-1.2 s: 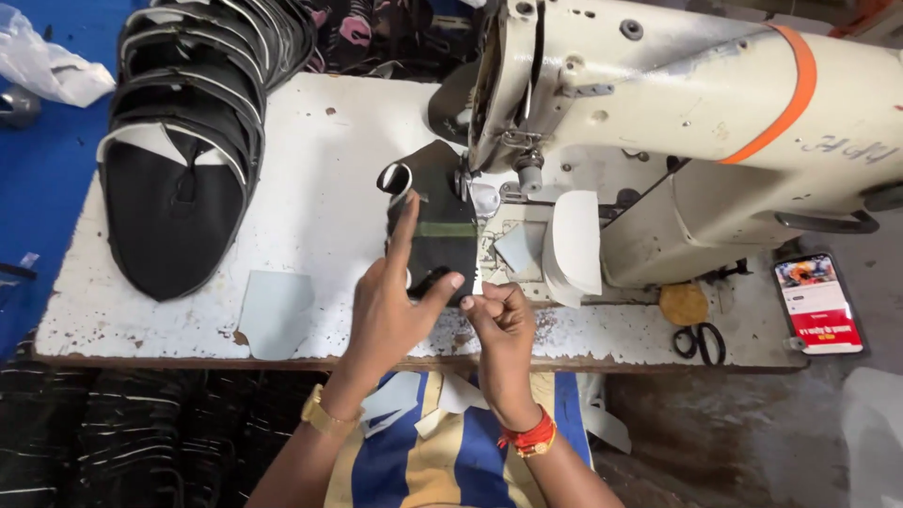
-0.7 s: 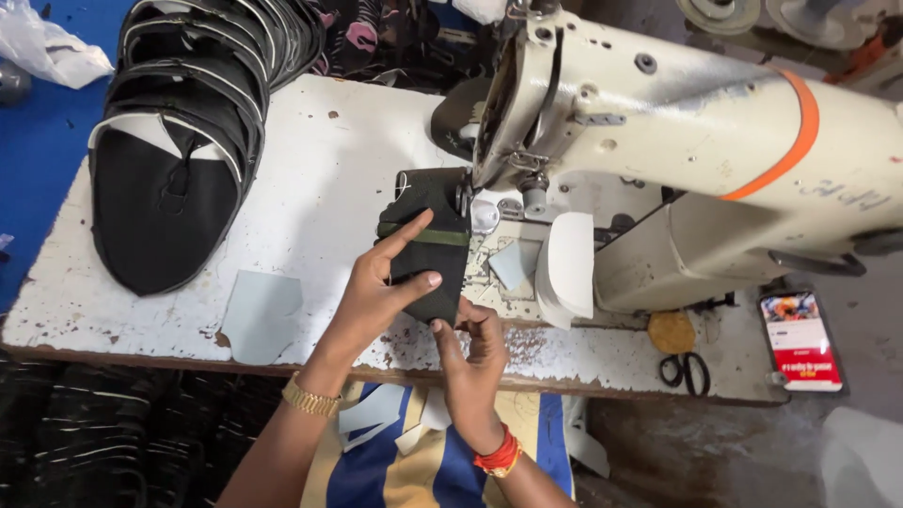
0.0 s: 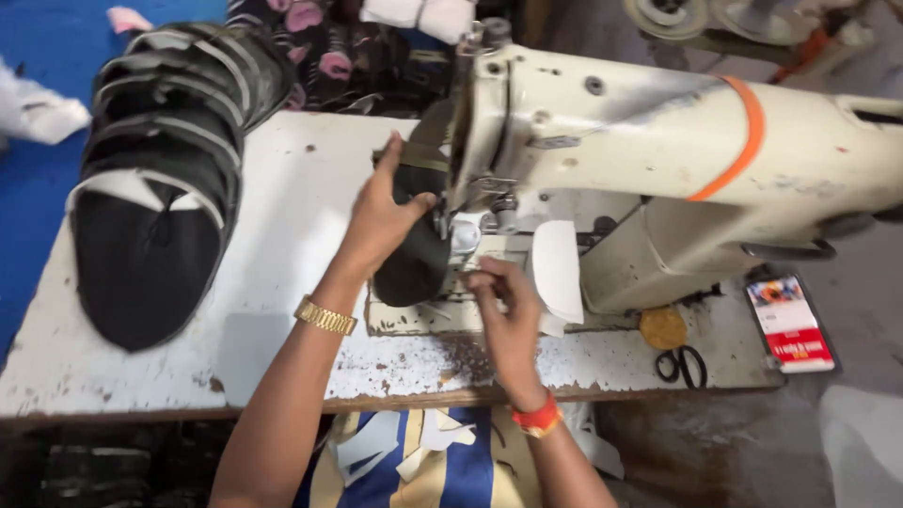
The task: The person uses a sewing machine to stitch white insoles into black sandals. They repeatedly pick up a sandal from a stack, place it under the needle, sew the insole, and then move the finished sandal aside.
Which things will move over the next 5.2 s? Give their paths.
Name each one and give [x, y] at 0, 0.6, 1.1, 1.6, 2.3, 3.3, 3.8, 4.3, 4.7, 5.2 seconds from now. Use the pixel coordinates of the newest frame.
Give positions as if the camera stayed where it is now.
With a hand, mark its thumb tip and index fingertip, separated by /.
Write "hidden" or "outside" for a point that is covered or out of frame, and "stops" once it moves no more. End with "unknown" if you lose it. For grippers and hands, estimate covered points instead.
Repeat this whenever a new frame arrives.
black sandal upper with green stripe: [416, 226] [424, 202] stops
black sandal upper with green stripe: [145, 258] [145, 258] [121, 268] [67, 305] [315, 325] [361, 338] [381, 338] [448, 285] [427, 265] [418, 234]
white insole piece: hidden [560, 240] [540, 312] [478, 355] [339, 407] [389, 314] [408, 329] hidden hidden hidden
black sandal upper with white trim: [155, 158] [155, 158] [155, 158] [147, 187] [115, 249] stops
left hand: [430, 194]/[393, 128] [332, 220]/[309, 204] [140, 157]/[136, 159] [160, 209]/[79, 204] [316, 393]/[302, 373] [337, 342]/[349, 316] [363, 327]/[383, 306] [448, 260]/[440, 234] [438, 234]/[445, 204] [437, 207]/[433, 189]
right hand: [476, 273]/[480, 256] [543, 262]/[574, 242] [547, 332]/[555, 316] [491, 374]/[497, 359] [370, 403]/[363, 394] [413, 342]/[402, 307] [406, 387]/[410, 319] [473, 317]/[478, 268] [439, 298]/[460, 255] [499, 241]/[522, 209]

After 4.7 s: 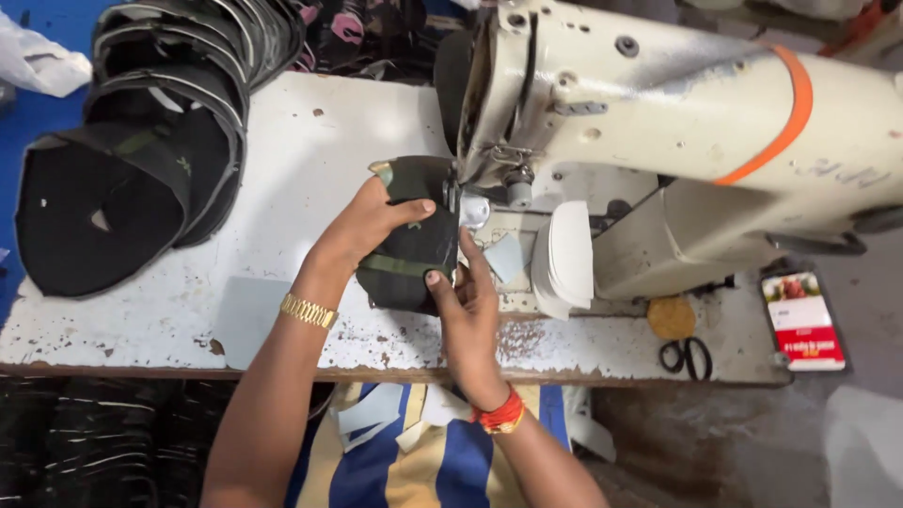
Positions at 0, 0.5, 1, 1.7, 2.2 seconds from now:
black sandal upper with green stripe: [416, 237] [416, 209] [421, 198] [421, 242] [422, 242]
left hand: [433, 208]/[442, 177] [434, 180]/[432, 162] [435, 171]/[433, 171] [443, 273]/[403, 186] [436, 263]/[421, 196]
right hand: [431, 276]/[456, 231] [499, 220]/[525, 186] [580, 123]/[551, 109] [459, 305]/[464, 287] [434, 314]/[447, 286]

